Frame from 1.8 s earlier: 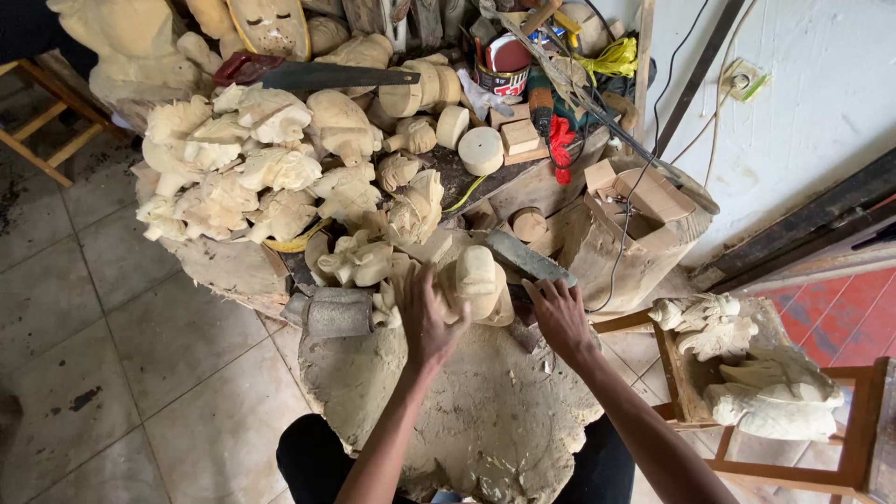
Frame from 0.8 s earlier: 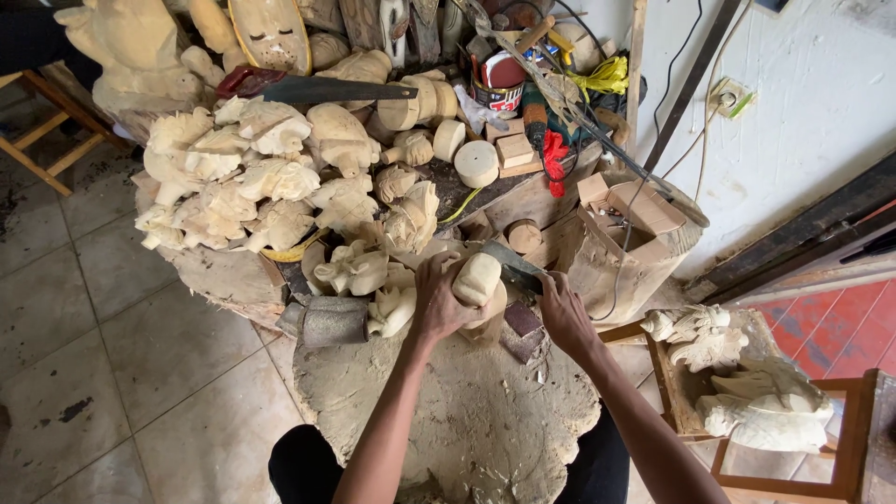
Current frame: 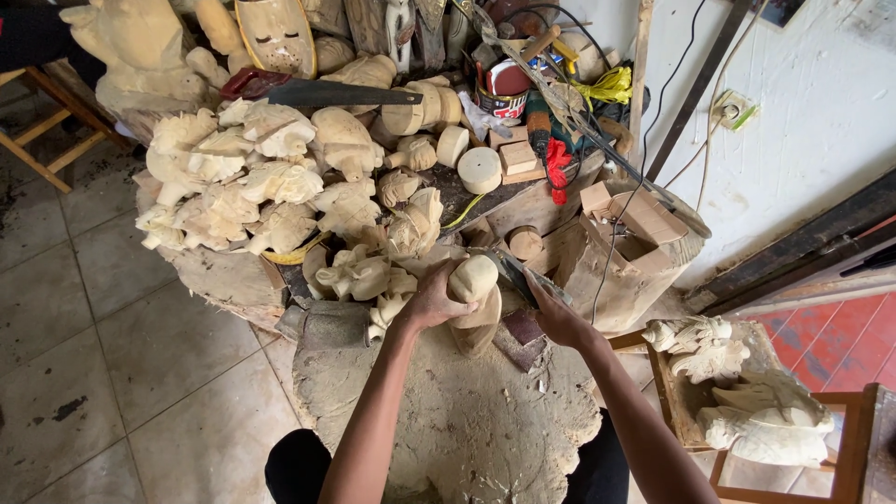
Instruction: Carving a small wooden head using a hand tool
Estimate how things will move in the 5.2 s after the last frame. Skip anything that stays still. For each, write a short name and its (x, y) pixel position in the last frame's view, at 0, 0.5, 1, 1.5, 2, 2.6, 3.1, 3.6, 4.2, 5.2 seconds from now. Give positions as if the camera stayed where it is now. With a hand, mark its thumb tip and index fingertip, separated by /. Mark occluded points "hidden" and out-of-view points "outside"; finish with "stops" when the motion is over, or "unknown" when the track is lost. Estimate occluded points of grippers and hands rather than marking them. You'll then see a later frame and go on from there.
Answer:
pale wooden head block: (473, 294) (475, 291) (474, 289) (471, 302) (468, 305) (455, 305) (457, 292) stops
slim dark corded carving tool: (524, 284) (525, 279) (529, 282) (526, 285) (523, 287) (514, 293) (505, 291) (499, 283) stops
left hand: (477, 308)/(471, 261) (501, 322)/(448, 271) (500, 321)/(440, 268) (488, 327)/(446, 264) (456, 300)/(449, 278) (463, 299)/(437, 271) (470, 312)/(434, 261) (471, 317)/(433, 260) (471, 315)/(434, 259) (476, 338)/(435, 258)
right hand: (535, 314)/(521, 264) (541, 309)/(533, 270) (548, 323)/(537, 276) (537, 318)/(530, 269) (532, 319)/(524, 270) (513, 313)/(511, 281) (513, 304)/(507, 280) (508, 296)/(505, 284) (509, 301)/(497, 283) (512, 297)/(504, 288)

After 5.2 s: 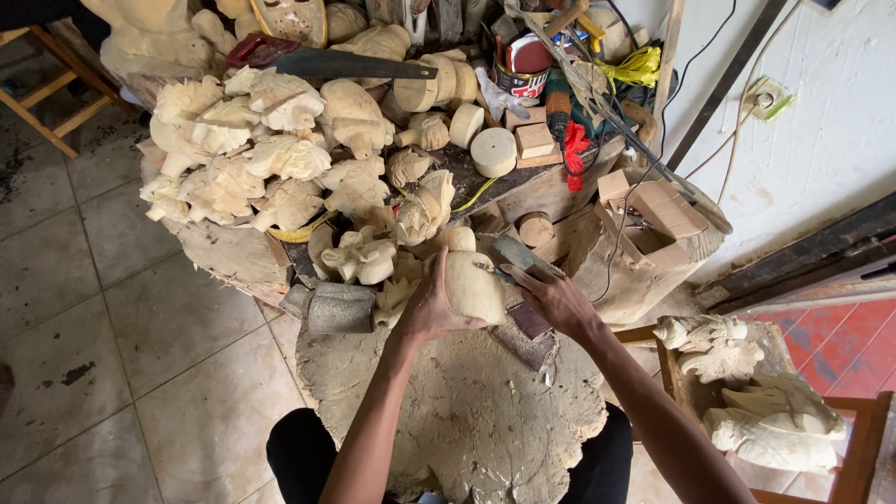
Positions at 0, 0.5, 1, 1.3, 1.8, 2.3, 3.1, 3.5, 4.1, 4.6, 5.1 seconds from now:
left hand: (484, 332)/(445, 247) (486, 306)/(452, 244) (484, 308)/(452, 244) (482, 309)/(448, 246) (487, 320)/(449, 244) (488, 329)/(450, 245) (478, 328)/(451, 244) (483, 330)/(455, 249) (479, 312)/(450, 250) (481, 319)/(453, 252) (481, 325)/(452, 253)
right hand: (523, 292)/(515, 282) (523, 287)/(513, 277) (521, 282)/(511, 267) (518, 287)/(513, 278) (520, 301)/(520, 296) (524, 307)/(512, 292) (525, 311)/(511, 291) (531, 310)/(521, 301) (527, 291)/(517, 280) (523, 284)/(514, 271) (521, 292)/(517, 284)

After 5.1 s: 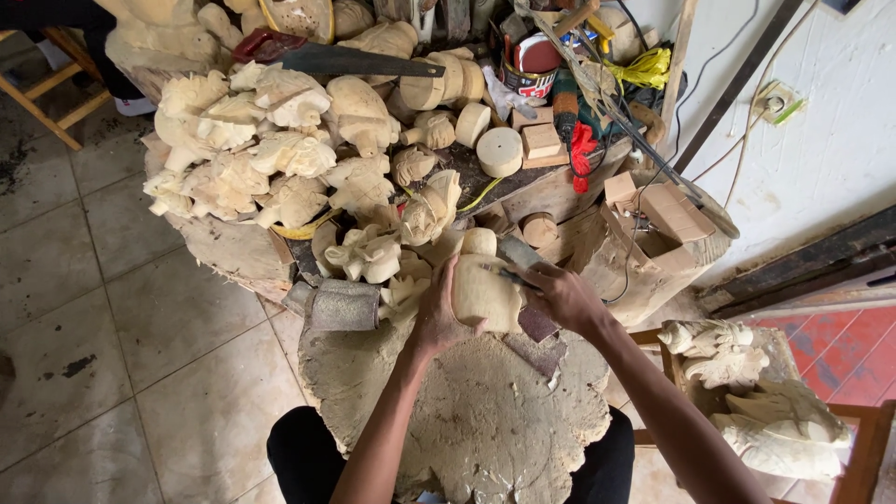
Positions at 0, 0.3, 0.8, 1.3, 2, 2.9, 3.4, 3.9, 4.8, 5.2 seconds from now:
slim dark corded carving tool: (515, 277) (523, 273) (522, 275) (514, 269) (523, 272) (500, 269) (501, 266) (495, 268) (506, 283) (516, 300)
left hand: (485, 326)/(457, 254) (484, 331)/(454, 252) (490, 308)/(459, 255) (491, 305)/(458, 253) (491, 313)/(457, 257) (493, 300)/(458, 247) (493, 305)/(456, 252) (491, 303)/(454, 260) (519, 325)/(478, 246) (491, 329)/(451, 259)
right hand: (527, 294)/(522, 286) (529, 290)/(524, 283) (529, 293)/(523, 281) (521, 286)/(511, 277) (527, 286)/(517, 271) (507, 285)/(497, 277) (512, 281)/(500, 275) (506, 283)/(488, 271) (515, 295)/(501, 279) (526, 318)/(517, 305)

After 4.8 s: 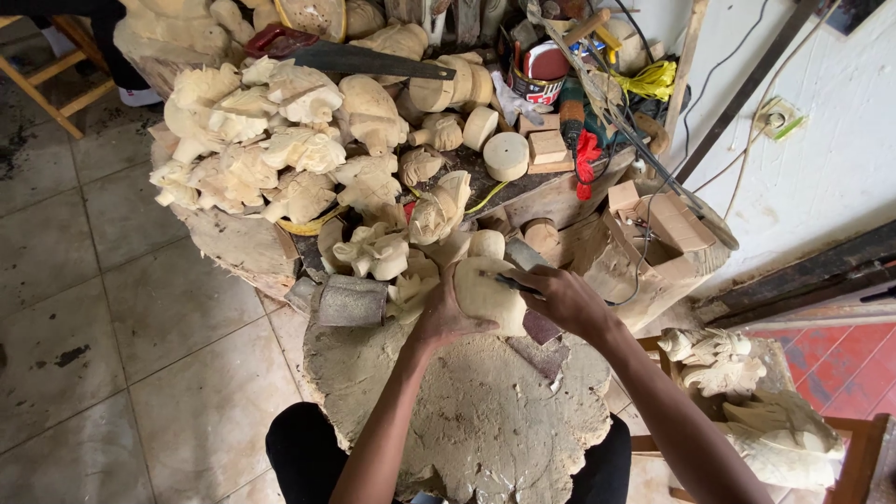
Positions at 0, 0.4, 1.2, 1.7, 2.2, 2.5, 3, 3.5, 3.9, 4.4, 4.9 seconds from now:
slim dark corded carving tool: (515, 284) (524, 302) (527, 290) (530, 281) (526, 291) (527, 290) (529, 279) (519, 283) (523, 267) (519, 260) (513, 259)
left hand: (529, 325)/(490, 246) (499, 329)/(461, 259) (500, 326)/(468, 250) stops
right hand: (524, 296)/(510, 280) (533, 319)/(524, 307) (541, 309)/(531, 294) (542, 298)/(535, 276) (536, 305)/(528, 285) (539, 305)/(531, 288) (544, 294)/(532, 279) (533, 298)/(522, 289) (532, 280)/(522, 268) (530, 272)/(519, 262) (520, 265)/(510, 256)

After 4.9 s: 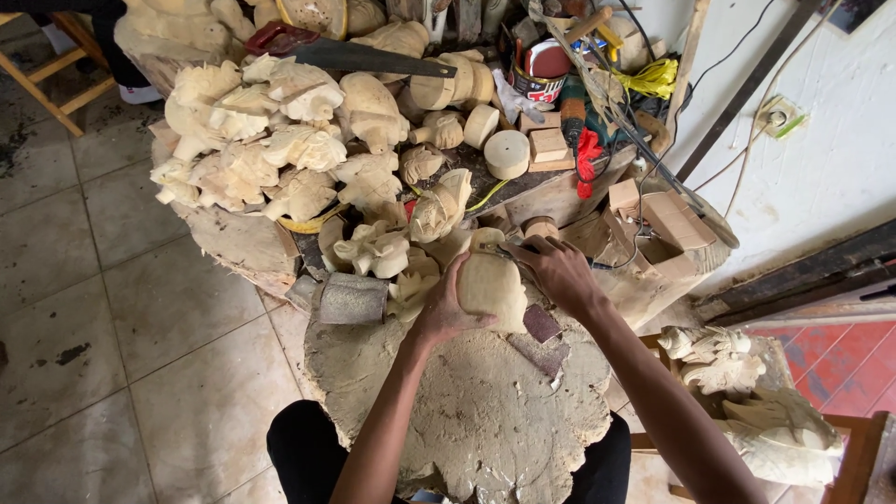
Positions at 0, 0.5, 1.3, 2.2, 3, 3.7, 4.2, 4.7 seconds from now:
slim dark corded carving tool: (514, 256) (517, 258) (525, 266) (516, 281) (516, 265) (509, 281) (521, 277) (518, 286)
left hand: (498, 323)/(468, 248) (499, 321)/(470, 248) (498, 324)/(469, 249) (497, 323)/(472, 254) (498, 322)/(463, 250) (526, 316)/(488, 237) (499, 320)/(464, 250) (506, 330)/(471, 243)
right hand: (521, 263)/(510, 253) (528, 268)/(516, 261) (537, 283)/(526, 271) (529, 295)/(520, 287) (529, 277)/(513, 263) (521, 293)/(511, 286) (533, 292)/(520, 280) (534, 301)/(519, 285)

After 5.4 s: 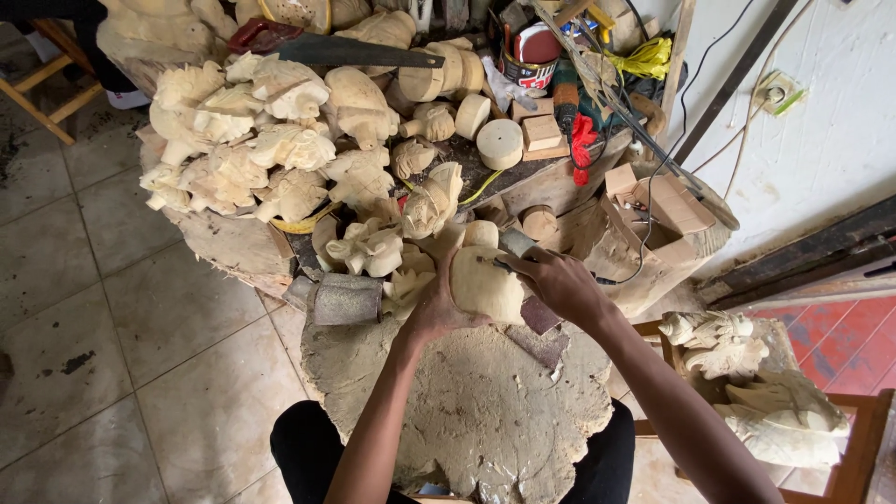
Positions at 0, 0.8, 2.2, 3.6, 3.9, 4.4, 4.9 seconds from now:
slim dark corded carving tool: (507, 266) (492, 266) (493, 266) (501, 278) (503, 291) stops
left hand: (496, 325)/(458, 240) (490, 328)/(452, 247) (492, 327)/(460, 251) (501, 322)/(472, 252) (508, 326)/(477, 251) (495, 329)/(467, 255) (495, 326)/(463, 252)
right hand: (522, 281)/(508, 270) (504, 276)/(491, 269) (508, 278)/(488, 266) (516, 291)/(496, 273) (519, 302)/(496, 284) stops

